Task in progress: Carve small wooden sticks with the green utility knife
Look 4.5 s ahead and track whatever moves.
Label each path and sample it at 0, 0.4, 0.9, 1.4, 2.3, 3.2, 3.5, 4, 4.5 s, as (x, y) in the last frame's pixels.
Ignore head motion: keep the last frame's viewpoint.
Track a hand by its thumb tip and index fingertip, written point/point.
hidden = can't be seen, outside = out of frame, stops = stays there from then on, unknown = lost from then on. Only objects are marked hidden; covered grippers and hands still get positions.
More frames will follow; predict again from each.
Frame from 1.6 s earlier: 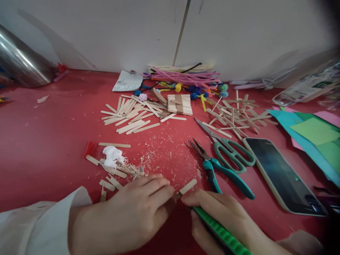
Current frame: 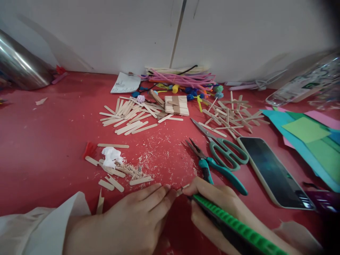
green utility knife: (234, 228) (252, 204) (255, 214) (245, 221) (238, 226) (289, 188) (255, 141) (253, 182) (240, 196)
wooden craft stick: (178, 191) (180, 192) (180, 195) (180, 195) (179, 194) (177, 191) (177, 182) (169, 143) (170, 145)
left hand: (169, 231)/(173, 208) (163, 225)/(171, 204) (170, 218)/(168, 180) outside/(187, 199) outside/(187, 199) (166, 185)/(171, 172) (163, 175)/(165, 180) (172, 154)/(172, 148) (177, 154)/(173, 148)
right hand: (197, 207)/(190, 204) (199, 184)/(196, 188) (195, 195)/(193, 201) (191, 192)/(186, 195) (192, 196)/(186, 200) (216, 157)/(215, 153) (208, 132)/(210, 133) (206, 156)/(200, 146) (202, 157)/(199, 150)

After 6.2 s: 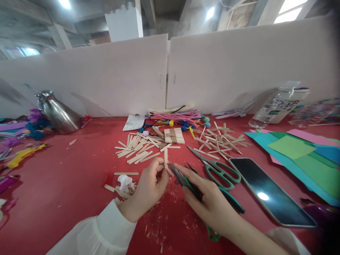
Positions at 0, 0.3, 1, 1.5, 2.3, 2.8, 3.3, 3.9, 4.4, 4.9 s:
green utility knife: (192, 191) (193, 192) (202, 200) (195, 190) (199, 208) (201, 206) (194, 192) (193, 193) (195, 200) (199, 211)
left hand: (168, 169)/(169, 170) (166, 170)/(167, 172) (169, 169)/(169, 174) (167, 169)/(168, 173) (167, 172)/(167, 177) (170, 171)/(167, 173) (167, 169)/(168, 174) (167, 170)/(169, 174) (166, 175)/(169, 180) (168, 172)/(170, 176)
right hand: (186, 188)/(170, 165) (187, 187)/(172, 166) (184, 184)/(173, 165) (187, 185)/(172, 166) (178, 187)/(171, 169) (181, 183)/(172, 167) (184, 185)/(173, 166) (185, 186)/(171, 169) (183, 189)/(171, 172) (181, 186)/(170, 169)

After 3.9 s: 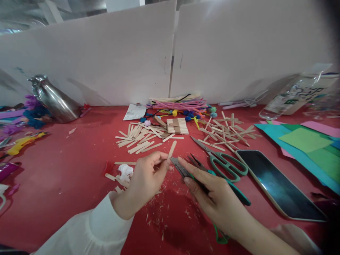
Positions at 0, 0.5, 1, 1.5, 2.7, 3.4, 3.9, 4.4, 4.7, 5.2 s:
green utility knife: (198, 186) (199, 193) (204, 203) (199, 190) (197, 189) (201, 186) (201, 188) (201, 189) (200, 188) (200, 193)
wooden craft stick: (169, 157) (170, 160) (170, 158) (170, 157) (170, 157) (175, 153) (174, 155) (174, 155) (174, 155) (171, 156)
left hand: (170, 161)/(171, 165) (169, 166)/(171, 171) (171, 163)/(172, 167) (171, 160)/(171, 165) (171, 162)/(174, 167) (166, 151)/(167, 151) (168, 155)/(168, 162) (158, 143)/(168, 157) (174, 161)/(177, 163) (165, 158)/(169, 160)
right hand: (188, 178)/(174, 160) (186, 180)/(173, 163) (185, 178)/(173, 160) (191, 178)/(179, 159) (189, 180)/(175, 161) (191, 173)/(182, 156) (190, 175)/(181, 157) (190, 177)/(180, 158) (189, 176)/(180, 158) (187, 177)/(176, 160)

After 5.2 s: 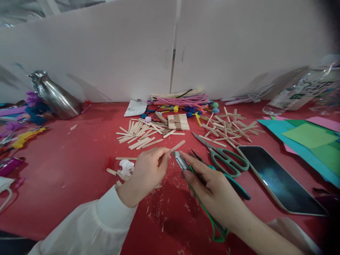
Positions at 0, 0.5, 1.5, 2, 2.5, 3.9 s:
green utility knife: (200, 187) (198, 185) (199, 191) (198, 187) (202, 196) (197, 189)
left hand: (165, 153)/(170, 156) (171, 151)/(170, 153) (171, 158)/(172, 162) (169, 154)/(172, 158) stops

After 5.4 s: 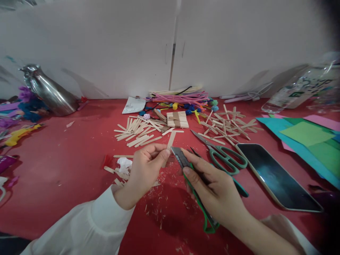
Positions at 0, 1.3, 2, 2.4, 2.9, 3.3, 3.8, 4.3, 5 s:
green utility knife: (194, 183) (204, 166) (205, 167) (211, 165) (199, 175) (200, 175) (205, 186) (205, 188) (210, 200)
wooden craft stick: (169, 147) (183, 161) (185, 161) (186, 169) (173, 154) stops
left hand: (171, 150)/(172, 152) (189, 168)/(186, 168) (191, 168)/(188, 164) (192, 173)/(184, 173) (175, 156)/(176, 158) (177, 157)/(176, 160) (175, 161)/(175, 165) (176, 163)/(175, 168) (177, 159)/(175, 163)
right hand: (186, 168)/(179, 151) (191, 159)/(192, 159) (187, 162)/(191, 161) (195, 154)/(197, 150) (186, 168)/(187, 176) (188, 169)/(187, 177) (186, 170)/(193, 184) (184, 172)/(193, 185) (181, 170)/(184, 181)

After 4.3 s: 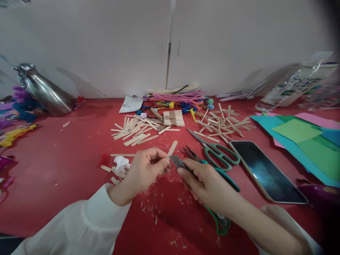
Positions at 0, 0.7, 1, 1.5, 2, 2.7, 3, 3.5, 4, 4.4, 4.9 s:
green utility knife: (198, 184) (201, 195) (194, 180) (196, 181) (198, 191) (196, 187) (195, 172) (193, 173) (194, 177) (204, 196) (202, 179)
wooden craft stick: (169, 155) (169, 152) (168, 152) (170, 153) (169, 154) (166, 151) (167, 151) (169, 152) (171, 156) (168, 150) (174, 163)
left hand: (171, 160)/(169, 165) (171, 157)/(169, 161) (171, 155)/(171, 158) (169, 159)/(170, 163) (170, 160)/(169, 165) (169, 154)/(168, 158) (170, 153)/(170, 158) (170, 156)/(171, 160) (169, 159)/(170, 166) (167, 153)/(168, 160) (172, 162)/(172, 162)
right hand: (178, 169)/(187, 181) (175, 167)/(178, 177) (178, 164)/(185, 178) (179, 167)/(187, 180) (177, 169)/(184, 181) (177, 165)/(183, 178) (182, 163)/(187, 175) (182, 166)/(185, 176) (182, 170)/(188, 182) (176, 163)/(181, 178) (181, 154)/(186, 158)

